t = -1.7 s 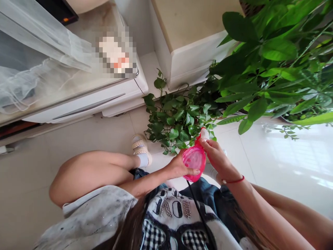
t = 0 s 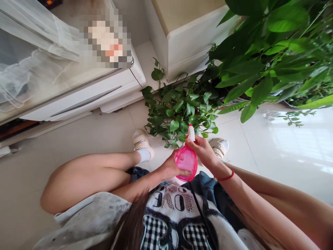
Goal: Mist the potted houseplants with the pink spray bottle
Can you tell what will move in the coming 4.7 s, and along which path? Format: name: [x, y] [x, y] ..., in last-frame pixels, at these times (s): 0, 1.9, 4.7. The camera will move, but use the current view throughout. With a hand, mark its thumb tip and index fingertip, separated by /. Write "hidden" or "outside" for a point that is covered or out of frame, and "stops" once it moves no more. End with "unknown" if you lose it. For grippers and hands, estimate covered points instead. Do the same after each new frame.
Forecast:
pink spray bottle: [186, 160] [167, 151] [146, 139]
left hand: [193, 175]/[184, 152] [165, 162]/[170, 145] [144, 147]/[152, 135]
right hand: [184, 139]/[190, 144] [169, 138]/[176, 141] [153, 127]/[158, 130]

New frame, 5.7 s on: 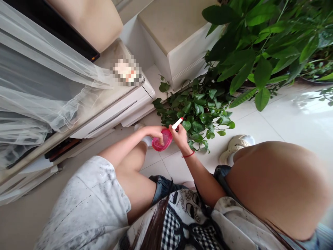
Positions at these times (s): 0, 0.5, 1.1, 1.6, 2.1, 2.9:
pink spray bottle: [163, 138] [165, 137] [167, 137] [169, 137] [170, 137] [165, 144]
left hand: [163, 145]/[168, 137] [164, 144]/[167, 138] [165, 143]/[168, 137] [168, 144]/[169, 138] [169, 143]/[171, 138] [164, 151]/[167, 147]
right hand: [170, 125]/[173, 129] [169, 124]/[174, 127] [171, 124]/[176, 126] [172, 124]/[176, 125] [175, 122]/[179, 125] [168, 129]/[171, 132]

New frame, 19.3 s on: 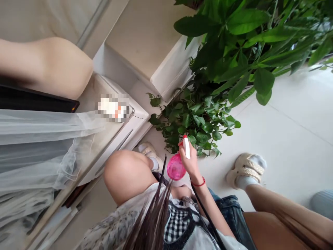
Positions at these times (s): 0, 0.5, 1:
pink spray bottle: [177, 164] [167, 175] [165, 162]
right hand: [181, 147]/[180, 147] [175, 160]/[174, 158] [171, 147]/[171, 148]

